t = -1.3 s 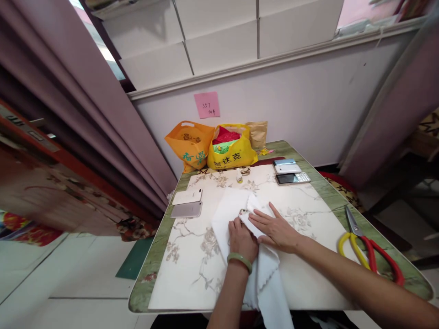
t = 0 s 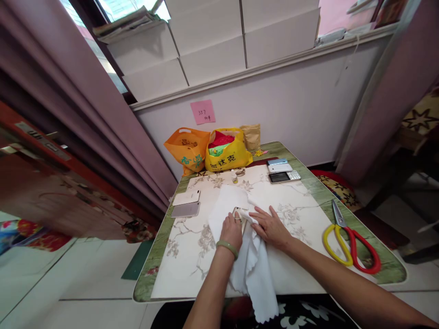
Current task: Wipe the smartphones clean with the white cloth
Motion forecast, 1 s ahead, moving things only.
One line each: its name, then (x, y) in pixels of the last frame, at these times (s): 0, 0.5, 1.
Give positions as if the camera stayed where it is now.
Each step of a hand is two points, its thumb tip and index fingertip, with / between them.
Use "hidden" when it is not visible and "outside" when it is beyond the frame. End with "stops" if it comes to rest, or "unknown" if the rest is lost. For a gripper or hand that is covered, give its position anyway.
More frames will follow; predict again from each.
left hand: (235, 227)/(236, 213) (240, 221)/(239, 210) (242, 220)/(240, 216)

